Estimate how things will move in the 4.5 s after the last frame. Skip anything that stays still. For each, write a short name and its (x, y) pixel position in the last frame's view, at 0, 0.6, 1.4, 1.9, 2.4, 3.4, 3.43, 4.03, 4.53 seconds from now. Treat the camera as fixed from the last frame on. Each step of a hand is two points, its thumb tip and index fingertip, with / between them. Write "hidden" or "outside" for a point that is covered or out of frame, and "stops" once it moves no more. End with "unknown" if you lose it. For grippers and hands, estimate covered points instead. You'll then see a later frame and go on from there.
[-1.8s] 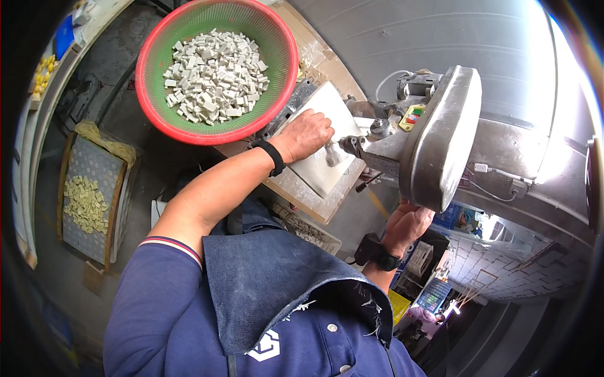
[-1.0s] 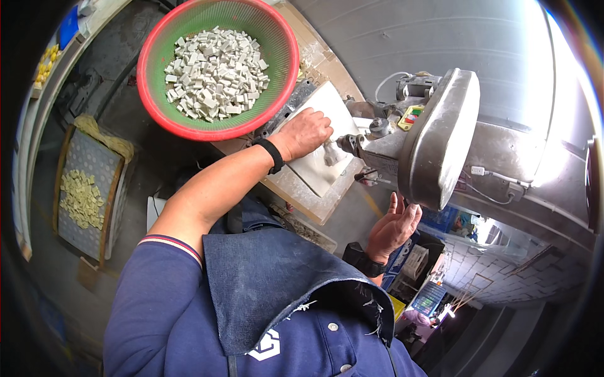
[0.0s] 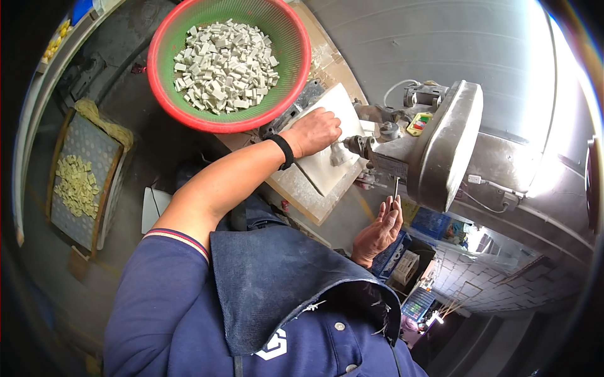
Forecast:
drill press feed lever with black knobs: (396, 183) (395, 182) (390, 186) (389, 187) (377, 198) (394, 179) stops
small white rectangular piece: hidden hidden (336, 141) (265, 89) hidden hidden hidden hidden hidden
small white rectangular piece: hidden hidden hidden hidden hidden (322, 160) (322, 160) (332, 196) (324, 211)
left hand: (333, 134)/(330, 135) (331, 134)/(329, 134) (331, 135)/(330, 136) (258, 94)/(259, 87) (178, 96)/(177, 95) (152, 207)/(147, 202) (154, 208)/(149, 204) (225, 177)/(222, 171) (302, 210)/(313, 199)
right hand: (396, 214)/(395, 202) (388, 213)/(389, 200) (426, 189)/(431, 179) (423, 197)/(427, 186) (366, 199)/(363, 192) (323, 165)/(326, 159) (323, 165)/(326, 160) (331, 198)/(327, 195) (324, 216)/(317, 211)

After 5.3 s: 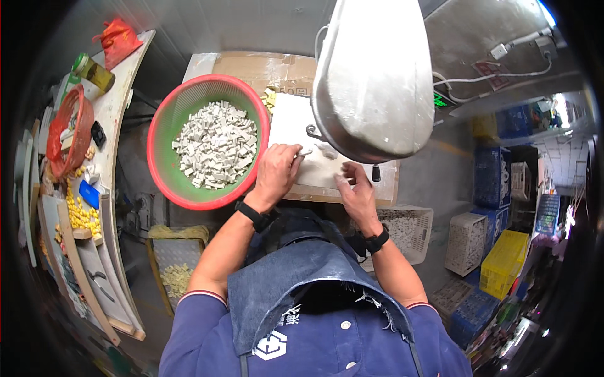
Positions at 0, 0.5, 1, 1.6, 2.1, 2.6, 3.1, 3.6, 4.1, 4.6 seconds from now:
drill press feed lever with black knobs: (376, 171) (376, 171) (376, 171) (376, 171) (360, 157) stops
small white rectangular piece: (304, 153) (313, 142) (317, 142) stops
left hand: (299, 158)/(298, 148) (306, 144)/(305, 135) (308, 141)/(312, 135) stops
right hand: (338, 177)/(343, 167) (343, 162)/(346, 145) (347, 160)/(347, 141) (404, 177)/(402, 171) (446, 129)/(438, 105) (422, 131)/(432, 109) (433, 128)/(437, 109) (433, 133)/(436, 114) (424, 144)/(423, 124) (425, 146)/(430, 126)

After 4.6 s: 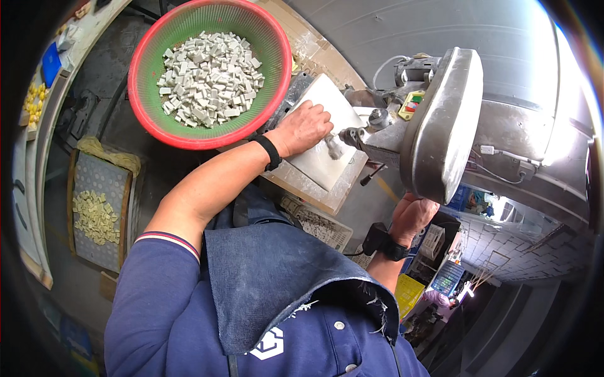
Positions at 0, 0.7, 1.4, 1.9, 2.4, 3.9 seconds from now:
drill press feed lever with black knobs: (377, 172) (376, 168) (379, 167) (398, 176) (399, 174) (387, 188)
right hand: (417, 189)/(428, 178) (430, 194)/(427, 184) (417, 199)/(415, 190) (409, 202)/(407, 192) (402, 204)/(400, 191) (382, 186)/(377, 181)

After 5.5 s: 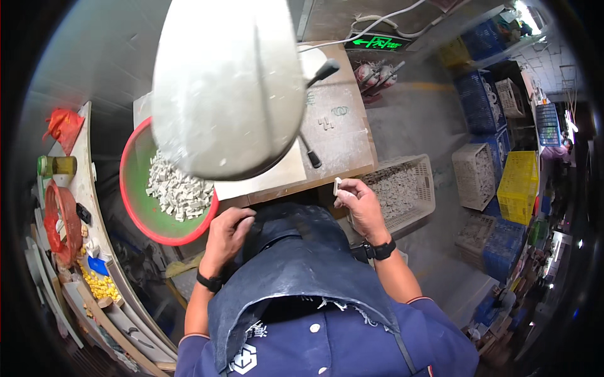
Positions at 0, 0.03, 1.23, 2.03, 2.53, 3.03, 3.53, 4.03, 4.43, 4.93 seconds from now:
drill press feed lever with black knobs: (304, 137) (304, 137) (304, 137) (304, 137) (304, 137) (304, 137) (296, 144) (297, 144) (290, 148) (281, 152)
small white rectangular piece: (337, 186) (333, 189) (266, 189) (267, 192) (248, 167) (255, 147) (259, 143) stops
left hand: (249, 220)/(251, 214) (253, 220)/(255, 213) (263, 202)/(258, 189) (263, 202)/(260, 190) (246, 173)/(240, 166) (249, 152)/(248, 149) (250, 146)/(253, 145) stops
right hand: (341, 190)/(338, 183) (337, 195)/(334, 188) (276, 184)/(275, 180) (276, 183)/(270, 185) (313, 184)/(305, 179) (365, 134)/(358, 127) (363, 80)/(357, 56) (361, 68)/(353, 46) (354, 88)/(350, 62) (356, 99)/(347, 70)

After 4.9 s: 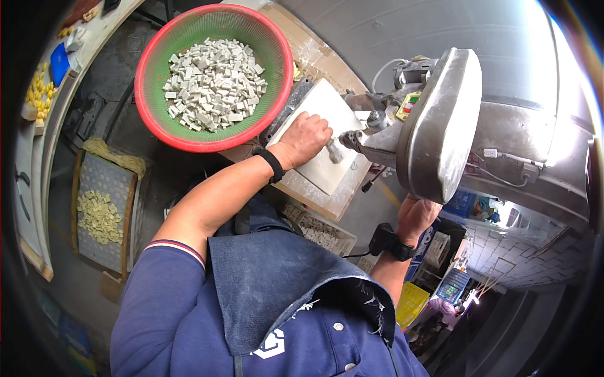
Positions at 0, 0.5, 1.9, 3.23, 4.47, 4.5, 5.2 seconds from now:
drill press feed lever with black knobs: (377, 176) (377, 171) (396, 181) (382, 181) (378, 192) stops
small white rectangular piece: hidden hidden hidden hidden (335, 162) (334, 162) (345, 209)
left hand: (323, 137)/(323, 137) (322, 137)/(322, 137) (322, 137)/(322, 137) (321, 136)/(320, 137) (187, 195)/(183, 190) (188, 198)/(183, 194) (263, 187)/(267, 181)
right hand: (422, 188)/(433, 172) (432, 195)/(431, 180) (402, 206)/(402, 195) (435, 177)/(437, 163) (328, 165)/(336, 164) (328, 164)/(335, 163) (343, 211)/(349, 209)

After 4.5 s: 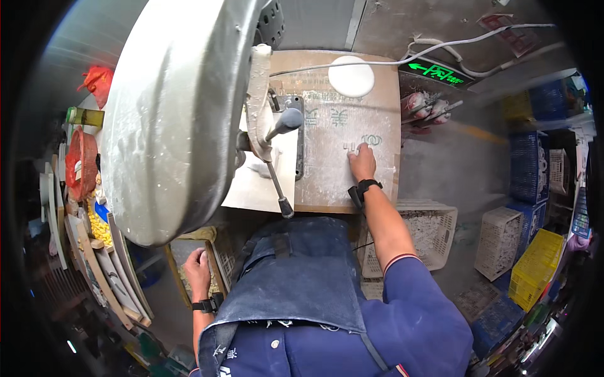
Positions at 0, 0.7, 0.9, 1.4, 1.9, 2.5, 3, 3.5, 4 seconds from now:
drill press feed lever with black knobs: (269, 160) (269, 160) (269, 160) (269, 160) (269, 160) (269, 160) (269, 160) (269, 160) (257, 191)
small white rectangular piece: (358, 147) (353, 210) (333, 228) (262, 236) (255, 223) (257, 220) (241, 171) (256, 162) (256, 161)
left hand: (204, 254)/(204, 252) (224, 233)/(226, 226) (229, 231)/(232, 225) (258, 242)/(259, 231) (249, 236)/(248, 215) (250, 223)/(250, 213) (239, 174)/(236, 168) (251, 163)/(250, 158) (248, 160)/(251, 159)
right hand: (351, 154)/(360, 148) (352, 213)/(359, 208) (337, 233)/(344, 229) (270, 242)/(267, 235) (264, 227)/(263, 217) (269, 218)/(262, 215) (325, 220)/(320, 212) (369, 182)/(368, 167) (357, 134)/(364, 84)

